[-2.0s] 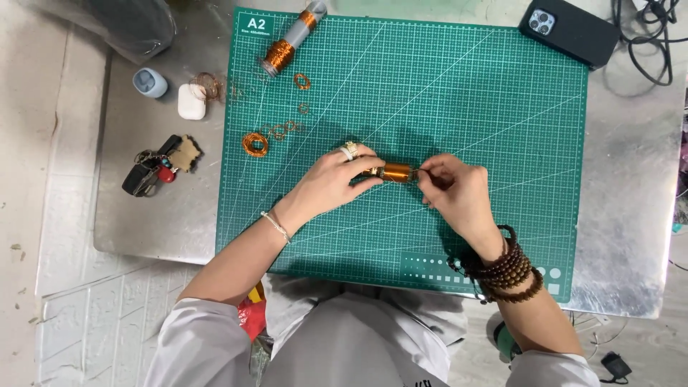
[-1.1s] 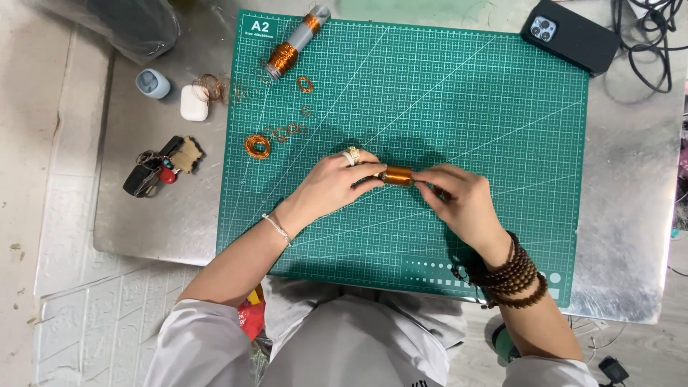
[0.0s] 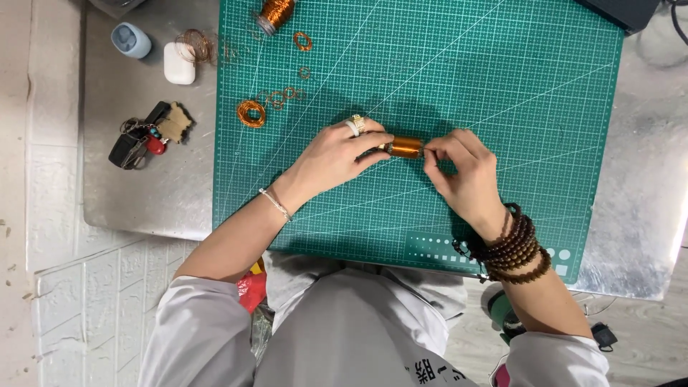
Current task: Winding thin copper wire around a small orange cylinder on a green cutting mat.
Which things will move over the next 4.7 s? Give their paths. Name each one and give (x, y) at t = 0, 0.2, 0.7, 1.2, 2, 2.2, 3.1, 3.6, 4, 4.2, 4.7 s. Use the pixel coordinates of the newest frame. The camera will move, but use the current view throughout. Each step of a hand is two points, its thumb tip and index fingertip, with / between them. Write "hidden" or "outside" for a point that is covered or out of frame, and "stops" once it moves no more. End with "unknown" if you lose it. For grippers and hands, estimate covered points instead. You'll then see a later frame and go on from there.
left hand: (387, 157)/(387, 145) (387, 156)/(386, 145) (385, 149)/(384, 149) (375, 148)/(373, 152) (385, 155)/(385, 154) (392, 153)/(388, 149) (390, 149)/(393, 141) (371, 156)/(378, 157) (383, 157)/(379, 171) (392, 151)/(389, 164) (386, 147)/(386, 142)
right hand: (430, 150)/(426, 150) (426, 150)/(422, 149) (414, 157)/(414, 147) (410, 161)/(412, 145) (402, 159)/(403, 140) stops

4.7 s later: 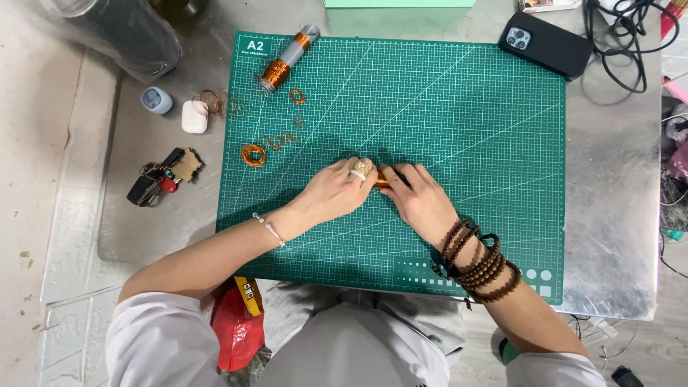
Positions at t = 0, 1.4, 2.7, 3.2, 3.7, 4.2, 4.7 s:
left hand: (368, 178)/(370, 174) (330, 150)/(325, 156) (357, 173)/(356, 174) (355, 175)/(356, 178) (356, 181)/(357, 189) (344, 179)/(347, 187) (340, 173)/(343, 182)
right hand: (382, 187)/(384, 171) (383, 189)/(383, 170) (406, 185)/(403, 170) (387, 186)/(383, 169) (385, 185)/(382, 172) (405, 184)/(402, 179) (411, 189)/(408, 194)

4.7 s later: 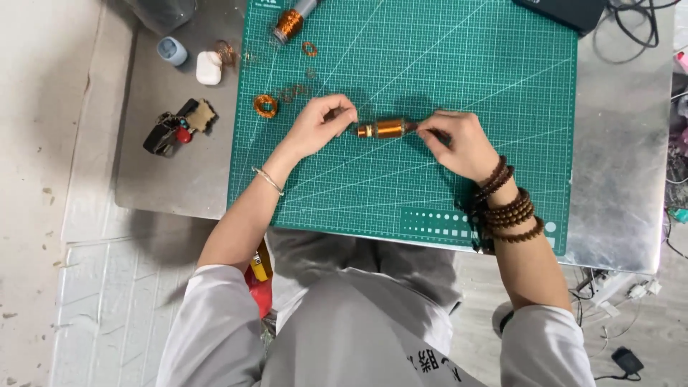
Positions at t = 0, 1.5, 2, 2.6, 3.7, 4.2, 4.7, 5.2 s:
left hand: (353, 114)/(356, 124) (371, 117)/(373, 124) (366, 116)/(371, 128) (364, 111)/(371, 124) (353, 105)/(361, 122) (365, 123)/(370, 118) (365, 123)/(363, 122) (366, 123)/(365, 125)
right hand: (422, 132)/(419, 137) (397, 126)/(390, 117) (395, 129)/(392, 122) (398, 133)/(386, 133) (389, 137)/(390, 128) (388, 144)/(388, 119) stops

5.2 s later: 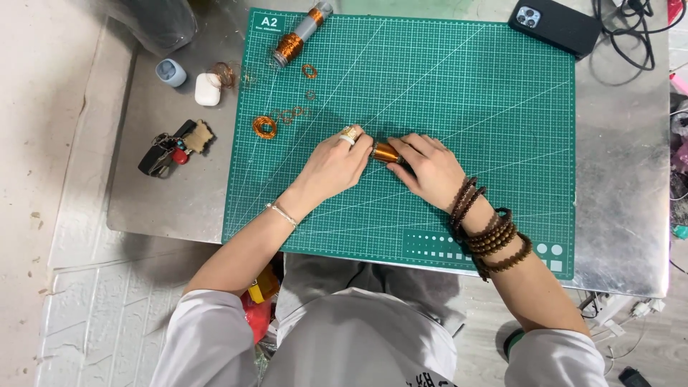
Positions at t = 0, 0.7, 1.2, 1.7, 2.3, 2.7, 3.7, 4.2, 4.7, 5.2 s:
left hand: (367, 148)/(366, 149) (372, 147)/(371, 148) (374, 147)/(369, 148) (370, 143)/(363, 156) (351, 129)/(353, 134) (370, 146)/(373, 136) (368, 152)/(371, 157) (363, 146)/(367, 148) (363, 142)/(368, 145) (365, 139)/(372, 146)
right hand: (390, 164)/(389, 145) (391, 164)/(391, 144) (391, 163)/(391, 144) (391, 162)/(391, 144) (392, 163)/(392, 144) (395, 165)/(393, 146) (394, 165)/(392, 146) (392, 164)/(389, 142) (389, 164)/(383, 155) (389, 170)/(382, 157)

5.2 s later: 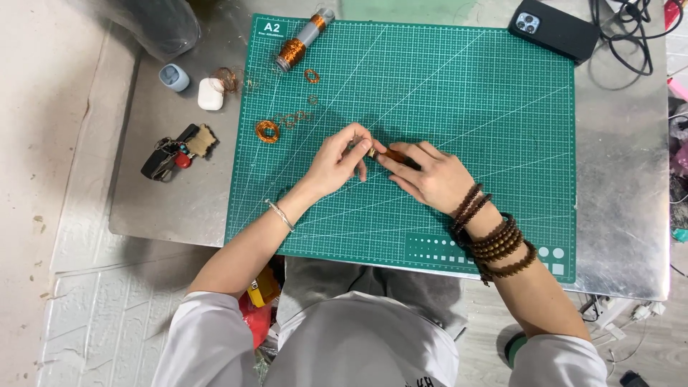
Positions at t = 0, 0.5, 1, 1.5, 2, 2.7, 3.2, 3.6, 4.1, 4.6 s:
right hand: (391, 173)/(384, 160) (389, 165)/(380, 155) (388, 169)/(379, 159) (389, 169)/(381, 159) (393, 170)/(384, 162) (393, 172)/(384, 164) (393, 169)/(389, 162) (395, 168)/(400, 168) (394, 169)/(404, 170) (395, 168)/(410, 167)

